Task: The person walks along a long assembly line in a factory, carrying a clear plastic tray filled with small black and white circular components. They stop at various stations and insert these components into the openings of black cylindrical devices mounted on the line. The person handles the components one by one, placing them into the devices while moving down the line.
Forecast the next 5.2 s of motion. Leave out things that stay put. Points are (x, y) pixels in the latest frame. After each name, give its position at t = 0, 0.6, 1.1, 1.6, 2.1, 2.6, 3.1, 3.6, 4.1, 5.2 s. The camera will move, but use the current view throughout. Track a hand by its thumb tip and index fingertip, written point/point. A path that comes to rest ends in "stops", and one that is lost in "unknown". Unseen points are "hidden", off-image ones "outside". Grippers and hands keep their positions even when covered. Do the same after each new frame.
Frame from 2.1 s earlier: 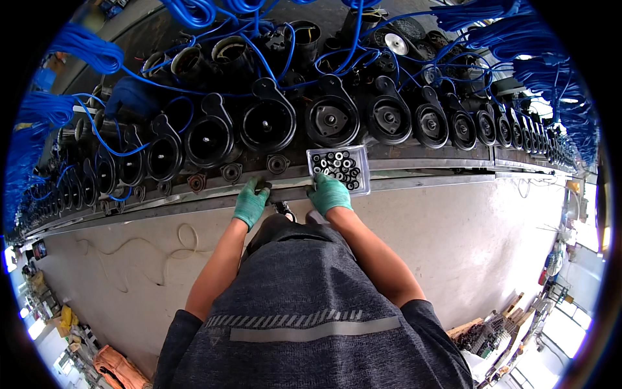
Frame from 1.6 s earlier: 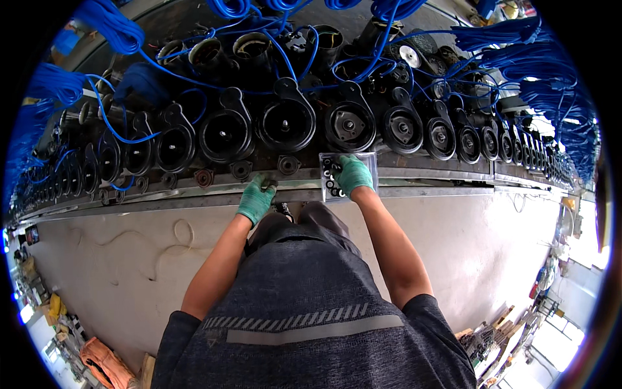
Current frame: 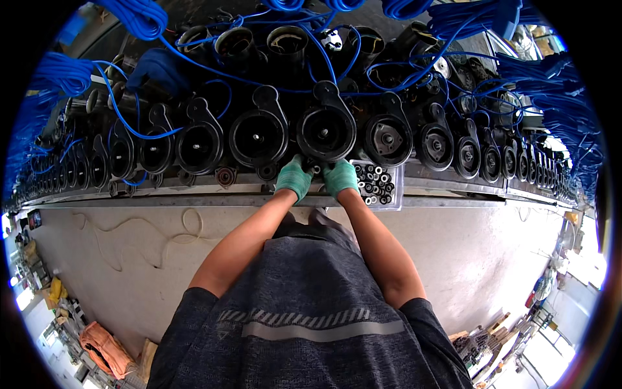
grey metal cover plate: (313, 167) (317, 172) (312, 174) (306, 183) (303, 182) (297, 183) (297, 186) (332, 141) (325, 131) (326, 131)
small black and white seal ring: (316, 169) (314, 172) (312, 174) (307, 184) hidden hidden hidden hidden hidden hidden
left hand: (309, 169)/(306, 157) (313, 169)/(304, 159) (302, 176)/(301, 164) (305, 188)/(304, 173) (301, 187)/(300, 178) (299, 186)/(298, 174) (299, 192)/(298, 177) (288, 185)/(282, 164) (257, 197)/(254, 186) (264, 196)/(262, 189)
right hand: (321, 161)/(326, 162) (320, 163)/(324, 156) (321, 177)/(322, 171) (316, 190)/(320, 175) (308, 189)/(318, 175) (314, 189)/(313, 178) (312, 195)/(311, 183) (345, 160)/(345, 147) (338, 157)/(333, 146) (373, 176)/(378, 173)

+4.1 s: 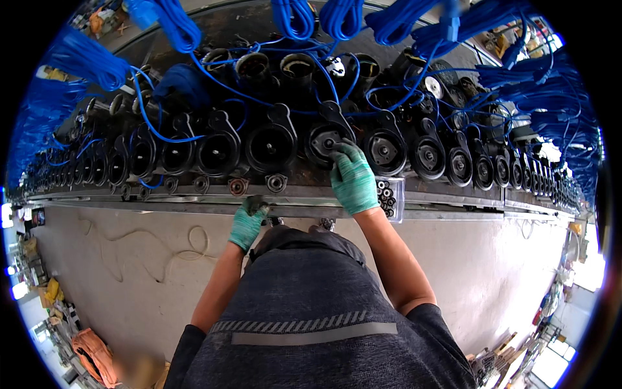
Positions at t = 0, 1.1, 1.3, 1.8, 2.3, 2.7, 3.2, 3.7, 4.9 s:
clear plastic tray of rings: (382, 199) (382, 199) (382, 199) (382, 199) (382, 199) (382, 199) (382, 199) (382, 199) (319, 201)
grey metal cover plate: (276, 182) (276, 182) (276, 182) (277, 184) (278, 184) (278, 186) (278, 188) (265, 141) (270, 146)
left hand: (266, 207)/(263, 198) (272, 208)/(271, 201) (269, 201)/(266, 194) (273, 192)/(269, 182) (277, 186)/(271, 178) (283, 181)/(273, 174) (268, 189)/(269, 181) (236, 203)/(239, 198) (229, 209)/(233, 204)
right hand: (340, 166)/(335, 156) (373, 190)/(378, 188) (345, 189)/(348, 188) (283, 183)/(285, 186) (284, 182)/(289, 190) (282, 182)/(289, 180) (290, 185)/(292, 181) (285, 155)/(284, 149) (296, 210)/(299, 207)

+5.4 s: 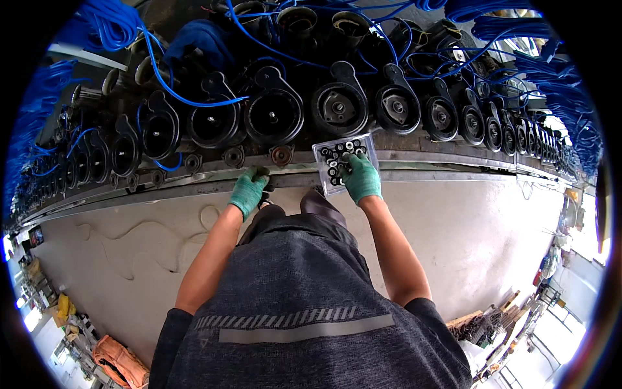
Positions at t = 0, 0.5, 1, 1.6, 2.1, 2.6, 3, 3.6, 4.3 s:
rusty metal cover plate: (281, 155) (281, 155) (280, 156) (284, 154) (283, 156) (282, 157) (271, 120) (270, 115) (270, 115)
left hand: (265, 177)/(268, 172) (272, 175)/(275, 170) (274, 167)/(274, 159) (279, 158)/(273, 151) (285, 160)/(276, 152) (274, 161)/(274, 154) (230, 184)/(232, 176) (223, 184)/(225, 180) (221, 183)/(223, 178)
right hand: (341, 169)/(344, 161) (336, 167)/(341, 162) (294, 160)/(299, 162) (291, 154)/(293, 157) (288, 157)/(291, 159) (293, 157)/(295, 150) (295, 137)/(295, 129) (341, 151)/(337, 139) (343, 181)/(349, 169)

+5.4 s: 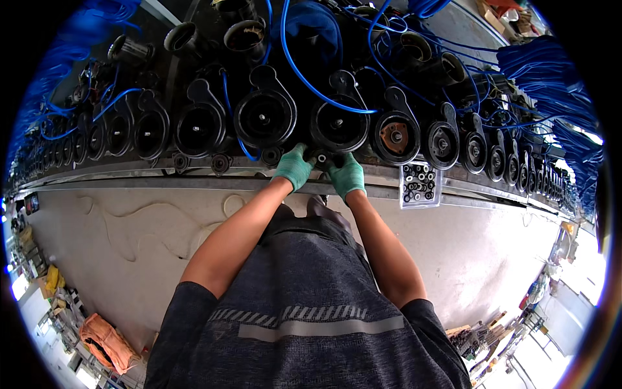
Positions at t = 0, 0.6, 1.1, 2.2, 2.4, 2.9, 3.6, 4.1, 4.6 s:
clear plastic tray of rings: (420, 185) (420, 185) (420, 185) (420, 185) (420, 185) (422, 181) (339, 177) stops
grey metal cover plate: (321, 158) (320, 156) (319, 155) (334, 119) stops
left hand: (310, 161)/(307, 149) (320, 160)/(309, 149) (306, 158)/(307, 148) (260, 184)/(263, 179) (262, 179)/(264, 174) (259, 176)/(259, 157) (255, 173)/(254, 150) (263, 170)/(260, 147) (262, 171)/(258, 147)
right hand: (326, 162)/(332, 154) (320, 156)/(325, 154) (324, 161)/(324, 151) (353, 135)/(345, 123) (352, 140)/(341, 129) (393, 189)/(403, 182) (309, 187)/(316, 181) (344, 175)/(351, 170) (342, 172)/(347, 169)

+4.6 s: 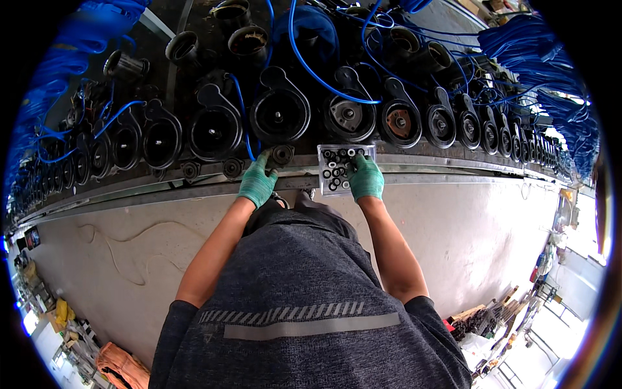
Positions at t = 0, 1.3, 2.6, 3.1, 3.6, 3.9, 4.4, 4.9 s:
grey metal cover plate: (282, 155) (283, 155) (285, 157) (283, 154) (289, 165) (275, 112) (280, 114) (280, 114)
small black and white seal ring: hidden (295, 160) hidden (284, 155) (289, 168) hidden hidden hidden
left hand: (273, 172)/(266, 149) (275, 172)/(272, 153) (281, 154)/(273, 151) (277, 158)/(273, 150) (254, 184)/(256, 174) (229, 204)/(231, 196) (232, 189)/(233, 183) (230, 184)/(231, 176)
right hand: (350, 165)/(355, 161) (295, 166)/(308, 161) (286, 155)/(290, 149) (293, 153)/(300, 145) (308, 167)/(304, 158) (292, 122)/(288, 114) (335, 157)/(326, 149) (333, 177)/(336, 168)

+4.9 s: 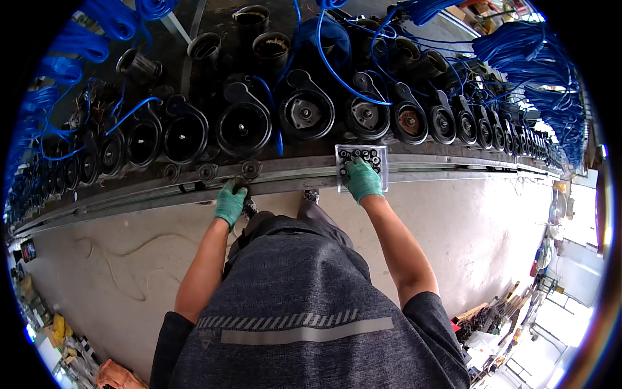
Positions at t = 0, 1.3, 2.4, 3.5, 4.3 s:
grey metal cover plate: (250, 169) (252, 169) (255, 168) (249, 179) (251, 127)
small black and white seal ring: hidden (259, 170) (257, 169) (247, 181) hidden
left hand: (243, 188)/(244, 180) (250, 174)/(244, 159) (252, 173)/(245, 161) (228, 186)/(229, 171) (201, 207)/(202, 195)
right hand: (346, 178)/(348, 170) (263, 167)/(268, 172) (261, 168)/(266, 171) (260, 179)/(259, 172) (284, 166)/(280, 158)

